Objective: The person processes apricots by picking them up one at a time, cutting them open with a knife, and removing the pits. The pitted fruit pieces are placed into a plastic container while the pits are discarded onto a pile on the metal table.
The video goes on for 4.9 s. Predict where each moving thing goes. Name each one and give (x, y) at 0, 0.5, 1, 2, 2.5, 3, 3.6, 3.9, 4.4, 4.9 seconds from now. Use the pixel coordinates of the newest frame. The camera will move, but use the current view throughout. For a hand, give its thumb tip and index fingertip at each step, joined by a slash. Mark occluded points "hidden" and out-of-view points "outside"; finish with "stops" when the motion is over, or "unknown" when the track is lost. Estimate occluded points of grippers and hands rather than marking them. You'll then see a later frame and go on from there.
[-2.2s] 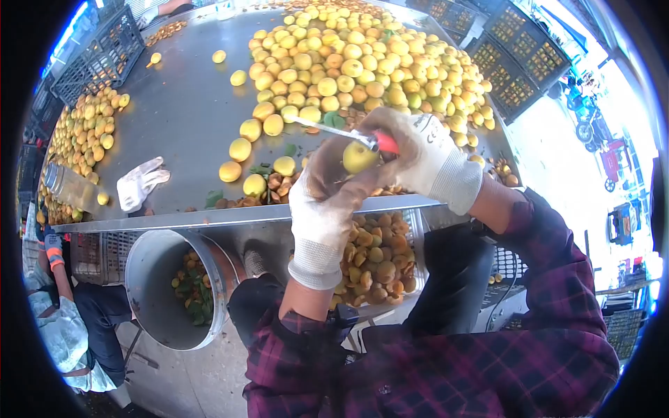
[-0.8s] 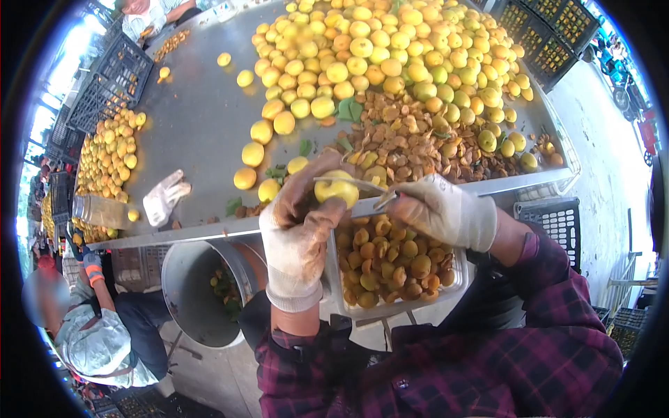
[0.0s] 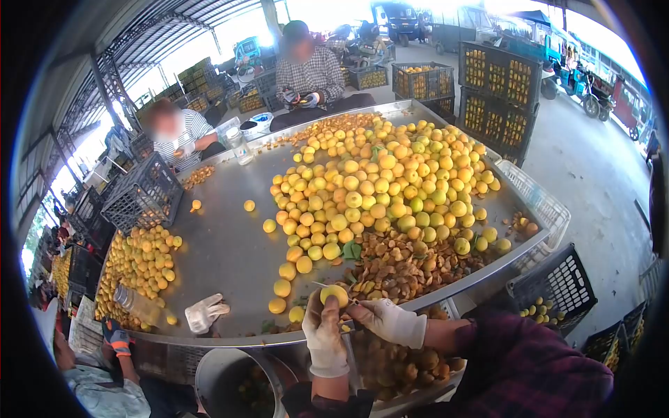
curved knife with red handle: (347, 298) (342, 292) (353, 305) (348, 303) (346, 305) (340, 300) (341, 309) (334, 311) (336, 312) (358, 279)
yellow apricot: (333, 297) (336, 295) (338, 290) (339, 300) (336, 301) (327, 300) (329, 299) (326, 306) (331, 304) (321, 307)
left hand: (330, 299)/(330, 288) (334, 294)/(333, 287) (330, 295)/(331, 290) (329, 296)/(335, 292) (328, 294)/(330, 293) (327, 297)/(324, 294) (319, 291)/(329, 291) (318, 297)/(327, 298) (319, 298)/(338, 298) (306, 299)/(324, 301)
right hand: (349, 311)/(349, 316) (349, 312)/(348, 316) (347, 312)/(346, 311) (349, 314)/(348, 318) (347, 317)/(349, 307) (344, 310)/(353, 332) (342, 320)/(346, 311) (341, 333)/(339, 340) (341, 319)/(347, 342) (354, 309)/(350, 299)

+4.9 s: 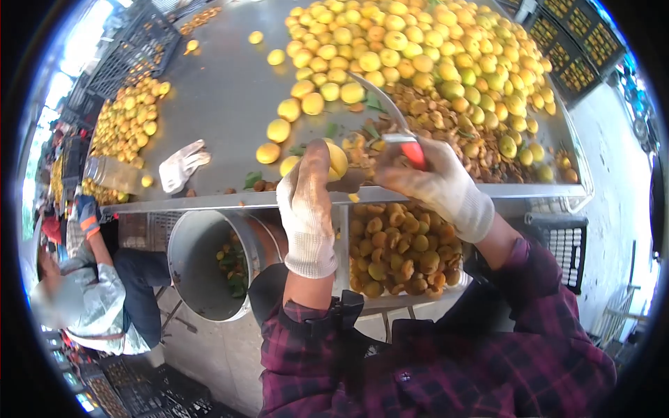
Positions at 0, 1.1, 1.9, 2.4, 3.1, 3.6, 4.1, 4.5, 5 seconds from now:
curved knife with red handle: (399, 131) (412, 107) (432, 111) (402, 150) (421, 145) (430, 147) (415, 130) (502, 96) (512, 119)
yellow apricot: (330, 162) (371, 190) (395, 165) (396, 178) (407, 188) (403, 172) (397, 169) (395, 170) (420, 174)
left hand: (311, 146)/(336, 153) (367, 184)/(378, 175) (398, 181)/(384, 150) (396, 199)/(387, 166) (402, 208)/(399, 177) (401, 183)/(393, 157) (396, 184)/(384, 154) (389, 177)/(382, 149) (414, 185)/(407, 153)
right hand: (383, 175)/(378, 158) (407, 142)/(397, 152) (416, 161)/(410, 143) (417, 183)/(423, 161) (423, 184)/(422, 179) (428, 173)/(425, 165) (406, 161)/(413, 158) (472, 97)/(471, 139) (475, 100)/(467, 155)

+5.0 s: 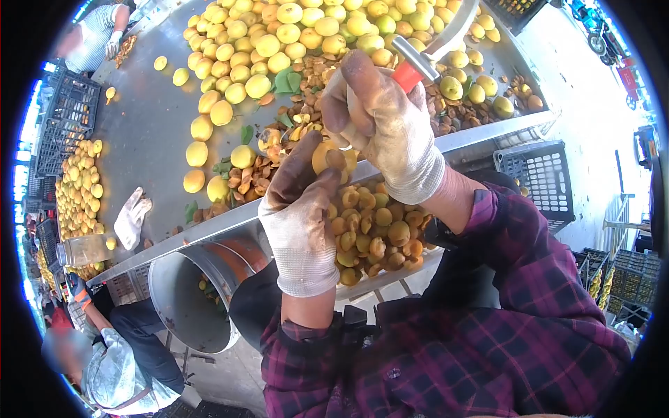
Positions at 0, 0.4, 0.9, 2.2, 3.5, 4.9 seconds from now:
curved knife with red handle: (423, 56) (378, 46) (427, 45) (312, 165) (421, 9) (323, 48)
yellow apricot: (333, 161) (330, 169) (338, 142) (318, 148) (312, 139) hidden
left hand: (327, 178)/(312, 140) (329, 179)/(314, 145) (335, 148)/(321, 122) (301, 157)/(291, 135) (295, 134)/(292, 123) (242, 164)/(239, 135)
right hand: (356, 49)/(373, 124) (338, 66)/(354, 123) (377, 44)/(376, 76) (310, 168)/(291, 141) (374, 53)/(361, 56) (302, 91)/(312, 84)

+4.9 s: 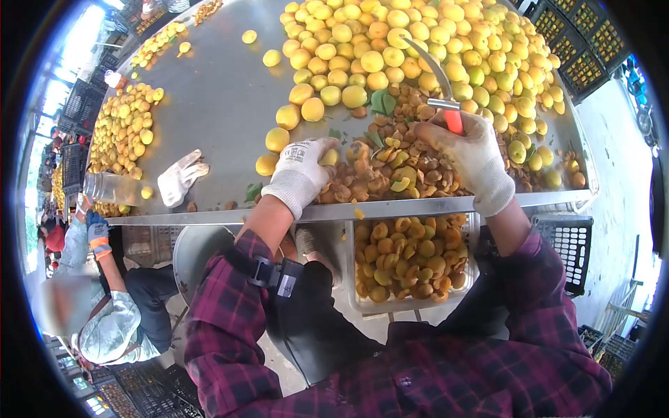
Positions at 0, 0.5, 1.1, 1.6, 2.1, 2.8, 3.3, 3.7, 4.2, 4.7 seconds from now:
curved knife with red handle: (444, 96) (434, 119) (447, 139) (435, 160) (423, 190) (413, 198) (387, 155) (375, 173) (381, 183) (379, 172)
yellow apricot: (328, 158) (368, 145) (384, 157) (378, 167) (380, 191) (378, 192) (373, 168) (348, 163) (370, 176) (358, 157)
left hand: (327, 166)/(331, 138) (366, 158)/(365, 116) (406, 176)/(385, 131) (387, 198)/(386, 133) (396, 217)/(398, 149) (403, 202)/(385, 137) (395, 156)/(367, 129) (360, 157)/(365, 147) (367, 155)/(383, 158) (338, 140)/(366, 135)
right hand: (419, 127)/(423, 122) (414, 153)/(407, 140) (450, 164)/(437, 157) (445, 176)/(435, 185) (437, 198)/(431, 209) (428, 212)/(430, 242) (397, 200)/(383, 219) (373, 202)/(372, 179) (386, 208)/(366, 222) (376, 204)/(376, 197)

